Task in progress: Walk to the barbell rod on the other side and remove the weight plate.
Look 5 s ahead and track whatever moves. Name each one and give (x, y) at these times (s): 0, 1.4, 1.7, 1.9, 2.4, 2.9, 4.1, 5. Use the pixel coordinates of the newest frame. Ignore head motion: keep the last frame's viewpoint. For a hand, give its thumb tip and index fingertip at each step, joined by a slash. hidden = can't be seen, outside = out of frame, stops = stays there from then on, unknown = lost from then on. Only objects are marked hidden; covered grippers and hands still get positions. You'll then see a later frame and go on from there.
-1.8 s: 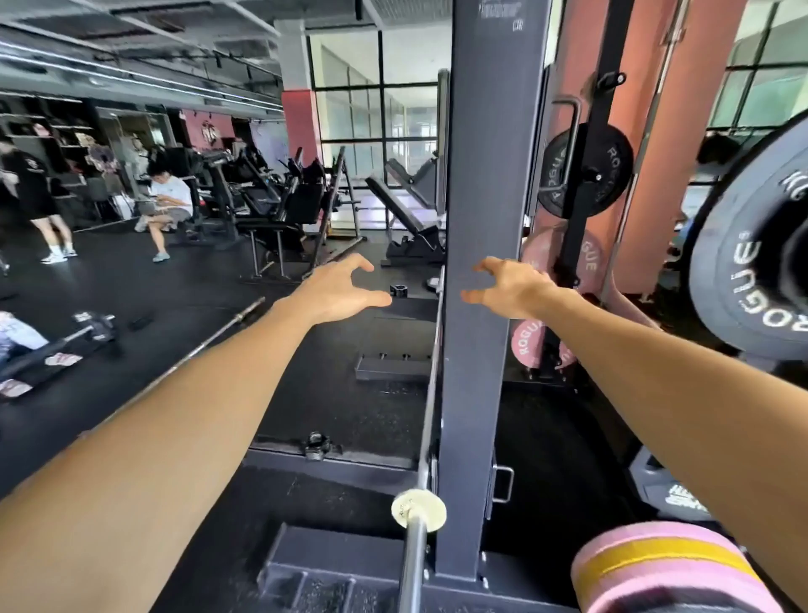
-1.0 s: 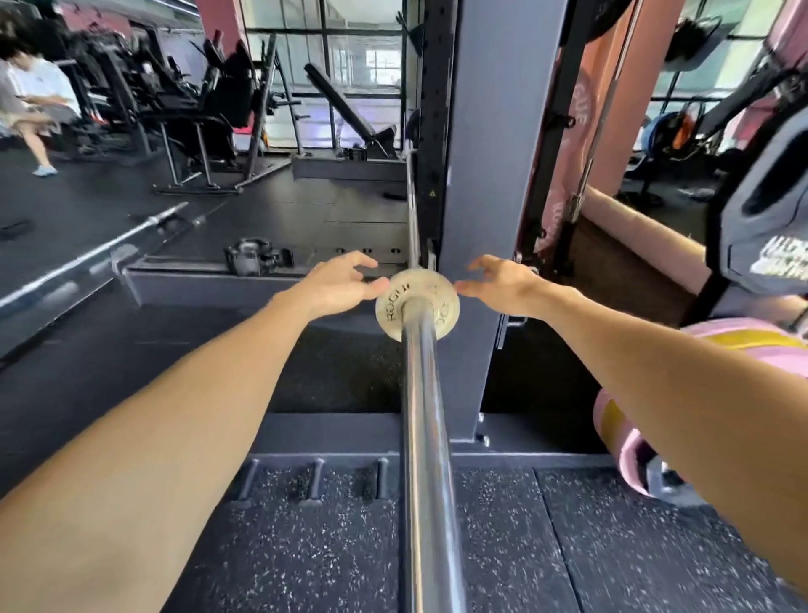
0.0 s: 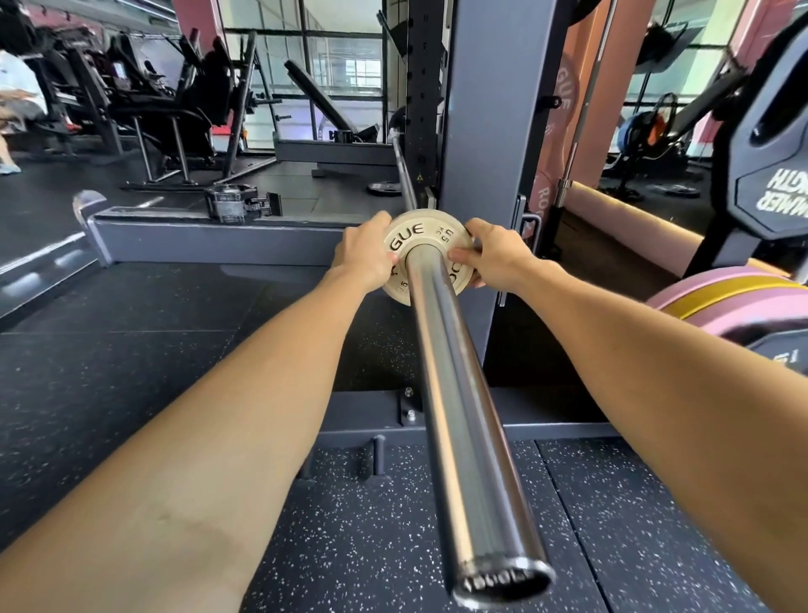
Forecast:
small cream Rogue weight plate: (425, 257) (492, 522) outside (540, 611) (569, 59) outside hidden hidden
left hand: (391, 253)/(391, 241) (404, 511)/(406, 483) outside/(427, 605) outside/(449, 571) (475, 1)/outside outside unknown
right hand: (450, 252)/(462, 248) (560, 520)/(573, 488) outside/(606, 552) outside/(648, 552) outside unknown

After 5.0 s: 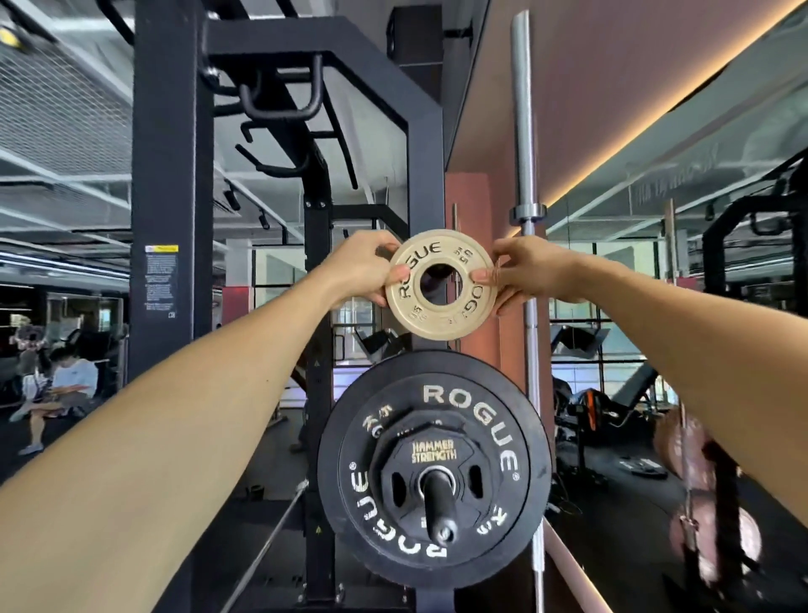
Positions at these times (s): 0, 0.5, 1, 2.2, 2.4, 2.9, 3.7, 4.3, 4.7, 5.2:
small cream Rogue weight plate: (441, 284) (436, 267) (432, 279) stops
black 2.5 kg Hammer Strength plate: (437, 483) (437, 483) (437, 483) (437, 483) (437, 479) (438, 484) (385, 531) outside outside outside
left hand: (406, 269)/(408, 255) (407, 254)/(408, 243) (405, 270)/(407, 267) (391, 465)/(381, 434) (400, 487)/(383, 457) (391, 477)/(388, 449) (310, 523)/(324, 474) outside outside outside
right hand: (471, 277)/(478, 276) (461, 262)/(471, 263) (450, 275)/(456, 275) (478, 454)/(489, 433) (476, 477)/(492, 445) (477, 474)/(481, 449) (448, 516)/(454, 503) (44, 578)/(75, 551) outside outside

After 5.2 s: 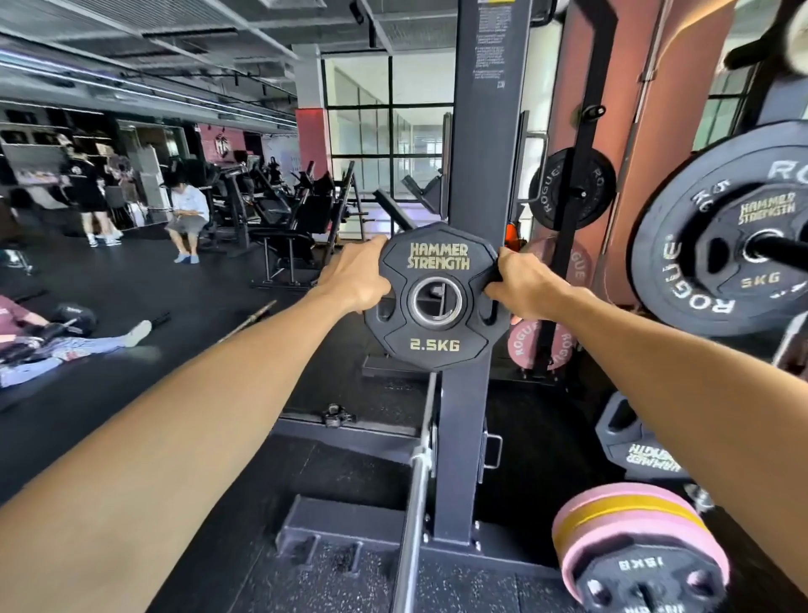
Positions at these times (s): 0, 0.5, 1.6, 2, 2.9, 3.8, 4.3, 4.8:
black 2.5 kg Hammer Strength plate: (437, 300) (400, 426) outside outside outside (411, 527) (417, 485) (420, 469)
left hand: (373, 287)/(384, 260) (345, 406)/(358, 369) outside/(357, 600) outside/(361, 589) (358, 597)/(363, 568) (381, 512)/(378, 495) (390, 474)/(387, 459) (392, 457)/(390, 444)
right hand: (491, 290)/(497, 282) (454, 415)/(460, 407) outside outside outside/(444, 607) (442, 518)/(446, 513) (445, 478)/(450, 470) (447, 463)/(451, 456)

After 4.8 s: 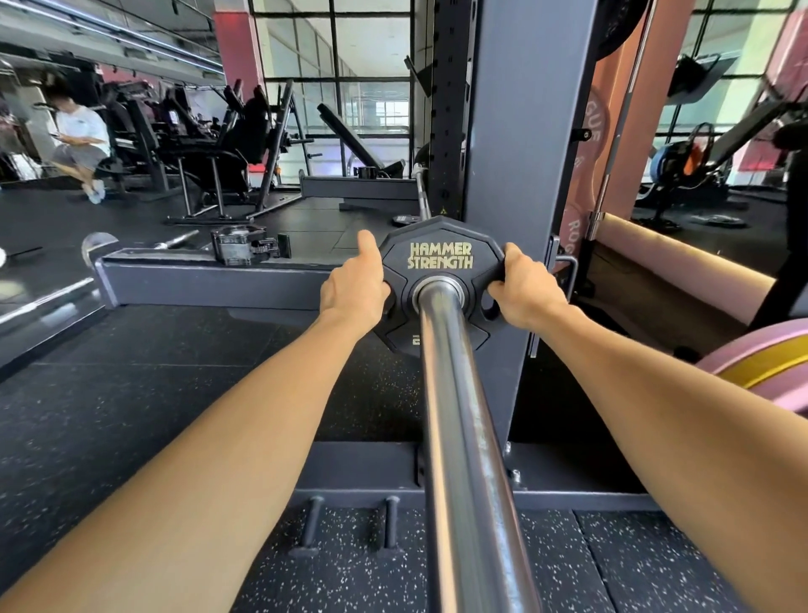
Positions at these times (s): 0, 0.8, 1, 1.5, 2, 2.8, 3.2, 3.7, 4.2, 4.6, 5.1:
left hand: (371, 280)/(366, 252) outside outside unknown
right hand: (496, 284)/(502, 270) outside outside unknown

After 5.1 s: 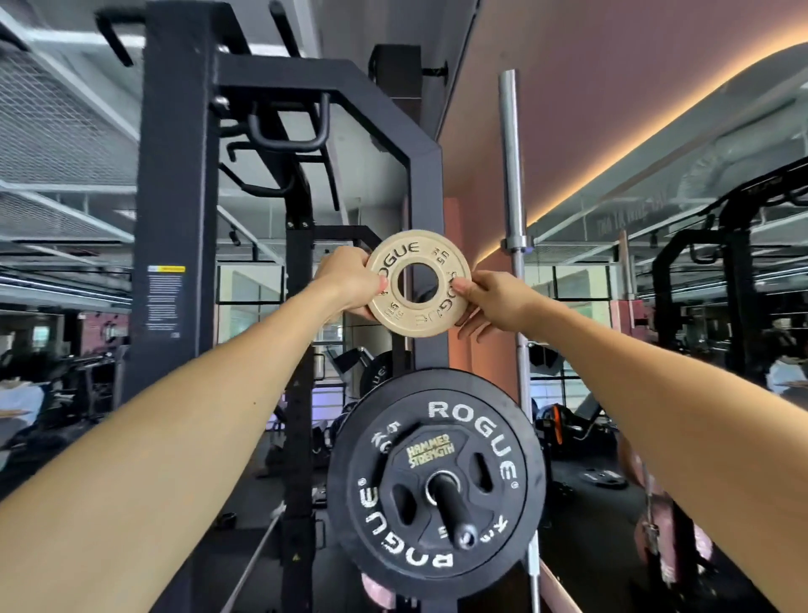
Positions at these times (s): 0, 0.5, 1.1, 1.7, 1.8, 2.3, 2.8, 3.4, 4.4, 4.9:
small cream Rogue weight plate: (418, 283) (187, 293) outside outside outside outside outside outside outside outside
left hand: (381, 283)/(384, 280) (115, 286)/(121, 282) outside outside outside outside outside outside outside outside
right hand: (455, 278)/(454, 299) (207, 296)/(220, 330) outside outside outside outside outside outside outside outside

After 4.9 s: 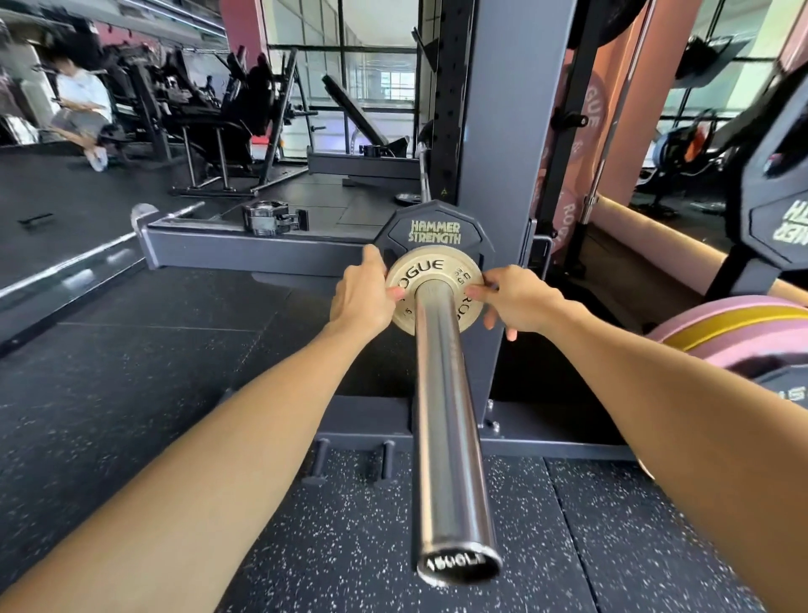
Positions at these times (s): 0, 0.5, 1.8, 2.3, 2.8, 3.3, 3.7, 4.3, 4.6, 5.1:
small cream Rogue weight plate: (434, 292) (433, 266) stops
black barbell collar clamp: (273, 219) (273, 219) (283, 217) (282, 218) (261, 217) (247, 236) (298, 327) (467, 533) (466, 548) (458, 421)
left hand: (403, 286)/(383, 271) (404, 259)/(380, 234) (270, 215)/(268, 206) (262, 224)/(263, 217) (236, 228)/(232, 216) (202, 223)/(205, 224) (195, 232)/(244, 280) (442, 435)/(392, 415) (442, 478)/(394, 467) (395, 376)/(385, 410)
right hand: (466, 285)/(474, 300) (473, 270)/(489, 290) (297, 211)/(303, 210) (306, 219)/(304, 223) (288, 208)/(293, 210) (278, 208)/(295, 221) (353, 237)/(355, 271) (571, 491)/(554, 543) (552, 506)/(535, 561) (501, 371)/(503, 403)

